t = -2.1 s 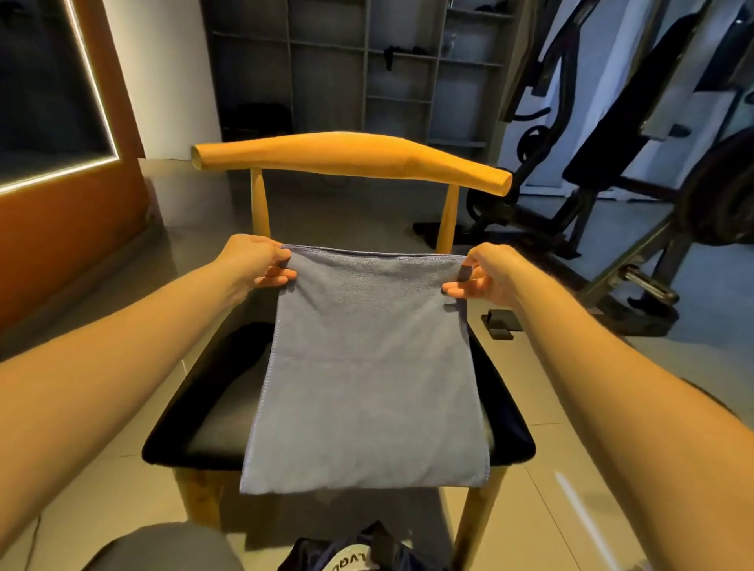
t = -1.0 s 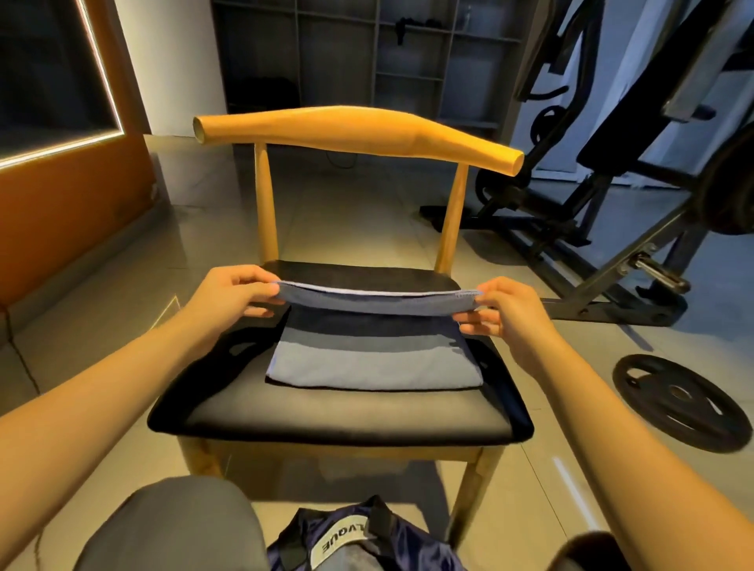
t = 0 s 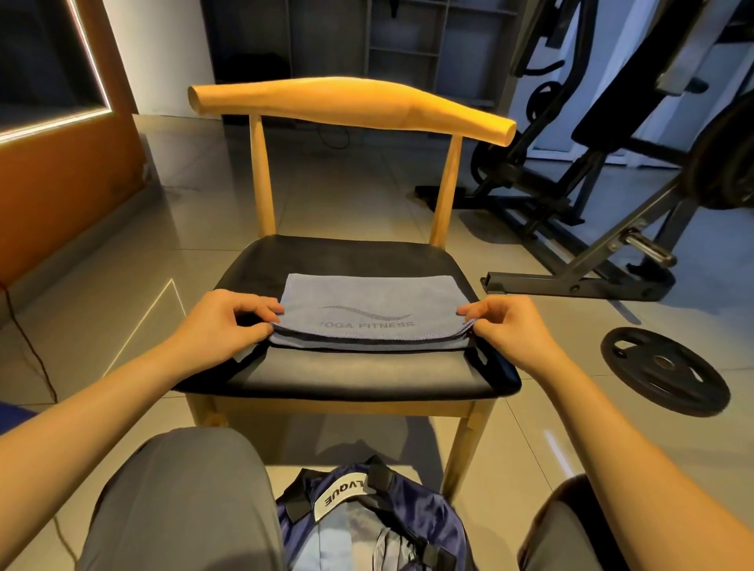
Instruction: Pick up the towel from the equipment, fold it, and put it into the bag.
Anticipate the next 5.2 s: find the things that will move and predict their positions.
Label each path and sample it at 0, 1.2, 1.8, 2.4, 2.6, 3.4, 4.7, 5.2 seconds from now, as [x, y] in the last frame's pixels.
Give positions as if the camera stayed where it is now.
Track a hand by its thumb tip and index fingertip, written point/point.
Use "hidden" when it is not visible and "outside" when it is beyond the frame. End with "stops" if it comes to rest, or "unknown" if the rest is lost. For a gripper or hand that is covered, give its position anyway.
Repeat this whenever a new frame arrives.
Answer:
blue-grey fitness towel: [372, 311] [381, 322] [396, 298] [387, 178] [391, 186] [381, 304] stops
left hand: [270, 326]/[281, 325] [421, 285]/[407, 271] [437, 246]/[430, 243] [353, 93]/[353, 90] [347, 158]/[345, 150] [342, 343]/[340, 338] [342, 334]/[341, 338] [343, 344]/[350, 338]
right hand: [472, 322]/[461, 324] [443, 301]/[448, 291] [444, 284]/[447, 288] [436, 115]/[439, 112] [440, 170]/[439, 168] [425, 344]/[429, 346] [434, 338]/[439, 354] [431, 349]/[426, 350]

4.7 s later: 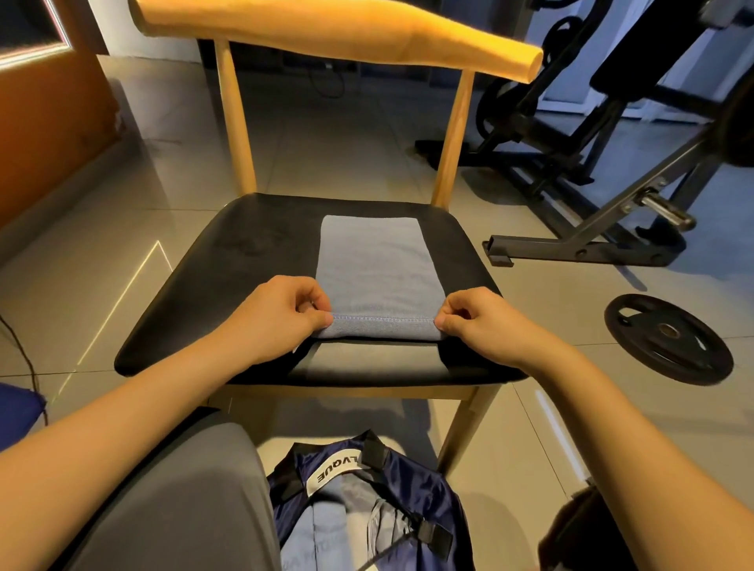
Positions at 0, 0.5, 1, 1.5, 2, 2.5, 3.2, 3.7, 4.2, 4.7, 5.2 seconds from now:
blue-grey fitness towel: [377, 279] [377, 278] [374, 281] [374, 291] [373, 289] [371, 278] [377, 276] [379, 273] [377, 270] [378, 263] [381, 259]
left hand: [330, 311]/[329, 315] [330, 323]/[339, 316] [329, 304]/[318, 326] [330, 316]/[336, 317] [337, 316]/[339, 313] [335, 300]/[334, 291] [349, 296]/[341, 286] [352, 293]/[352, 269] [355, 273]/[353, 257] [355, 253]/[357, 240] [358, 265]/[363, 235]
right hand: [436, 315]/[441, 332] [433, 329]/[426, 329] [431, 313]/[436, 328] [424, 329]/[429, 319] [413, 345]/[416, 323] [417, 298]/[407, 288] [410, 289]/[403, 278] [411, 285]/[411, 286] [410, 286]/[405, 274] [410, 270]/[409, 263] [400, 267]/[400, 254]

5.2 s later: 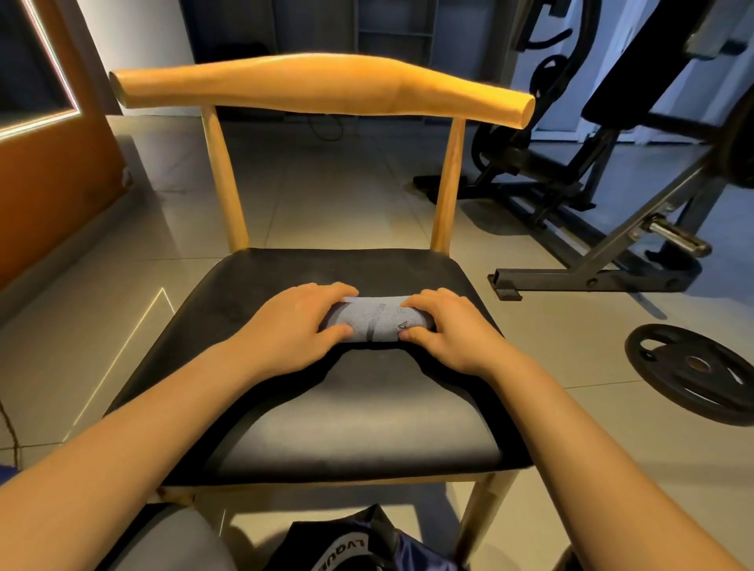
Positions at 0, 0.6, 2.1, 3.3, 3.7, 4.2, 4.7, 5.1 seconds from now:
blue-grey fitness towel: [377, 320] [368, 318] [413, 404] outside outside outside outside outside
navy duffel bag: [359, 546] [359, 546] [359, 546] outside outside outside outside outside
left hand: [352, 329]/[356, 295] [349, 309]/[351, 320] [382, 391]/[417, 376] [385, 555]/[378, 543] [369, 519]/[346, 533] [379, 513]/[375, 520] [380, 517]/[377, 521] [379, 530]/[377, 530]
right hand: [399, 328]/[398, 313] [403, 313]/[396, 310] [405, 430]/[398, 393] outside outside outside outside outside

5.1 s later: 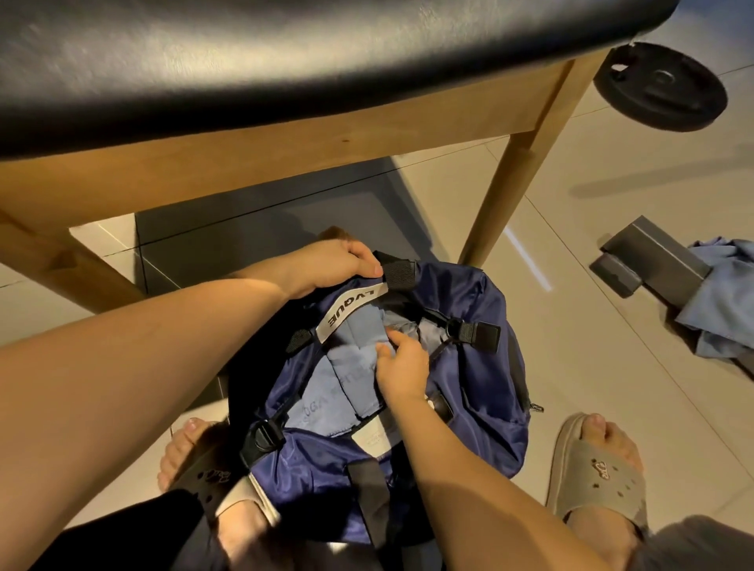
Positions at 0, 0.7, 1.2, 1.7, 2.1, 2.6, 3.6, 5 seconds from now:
blue-grey fitness towel: [369, 339] [384, 352] [391, 364] [391, 364] [391, 364] hidden hidden hidden
navy duffel bag: [379, 403] [380, 411] [387, 410] [401, 438] [415, 458] [428, 472] hidden hidden
left hand: [381, 273]/[379, 274] [389, 287]/[381, 290] [378, 324]/[388, 286] [415, 329]/[419, 287] [450, 323]/[433, 321] [482, 349]/[458, 335] unknown
right hand: [382, 343]/[381, 331] [407, 370]/[402, 367] [446, 397]/[440, 380] [517, 437]/[497, 405] [557, 435]/[542, 416] [549, 425]/[524, 412] unknown

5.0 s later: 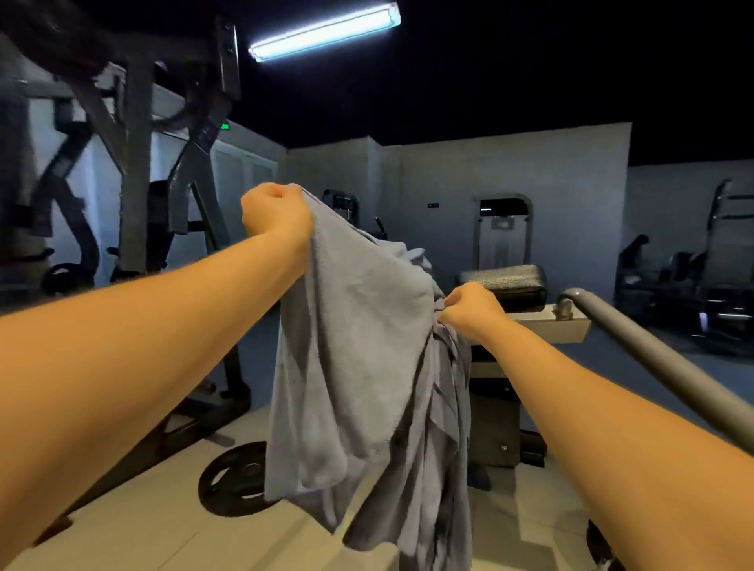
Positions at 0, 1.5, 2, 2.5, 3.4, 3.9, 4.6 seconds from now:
blue-grey fitness towel: [351, 347] outside hidden hidden hidden outside outside
right hand: [447, 320]/[449, 325] outside outside outside outside outside outside

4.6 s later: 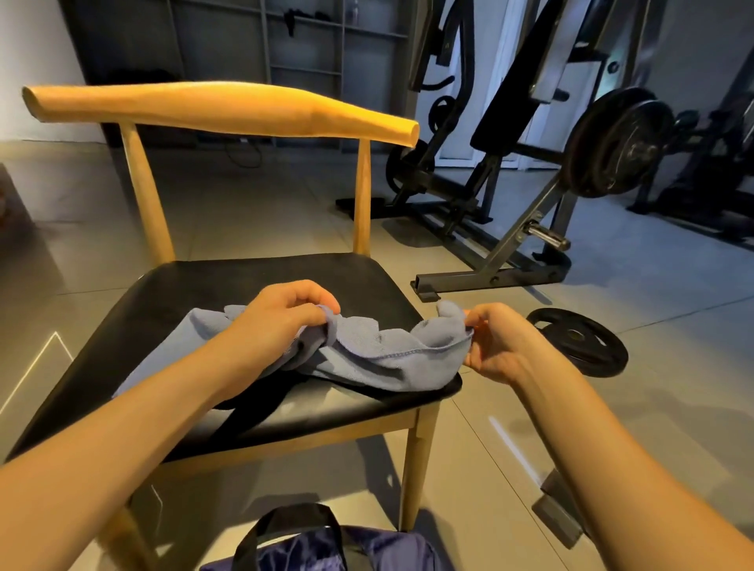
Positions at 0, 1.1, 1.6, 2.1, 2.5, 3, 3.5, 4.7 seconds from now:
blue-grey fitness towel: [330, 350] [350, 358] [345, 369] [344, 365] [353, 366] [372, 352] [386, 363] [373, 374]
left hand: [318, 315]/[334, 318] [377, 279]/[380, 282] [380, 294]/[379, 290] [374, 288]/[376, 284] [372, 308]/[369, 305] [288, 373]/[270, 378] [378, 303]/[389, 303] [355, 330]/[344, 353]
right hand: [459, 331]/[447, 319] [405, 289]/[397, 285] [392, 294]/[383, 291] [394, 291]/[388, 290] [406, 289]/[405, 290] [472, 300]/[469, 297] [481, 338]/[480, 349] [421, 317]/[423, 327]

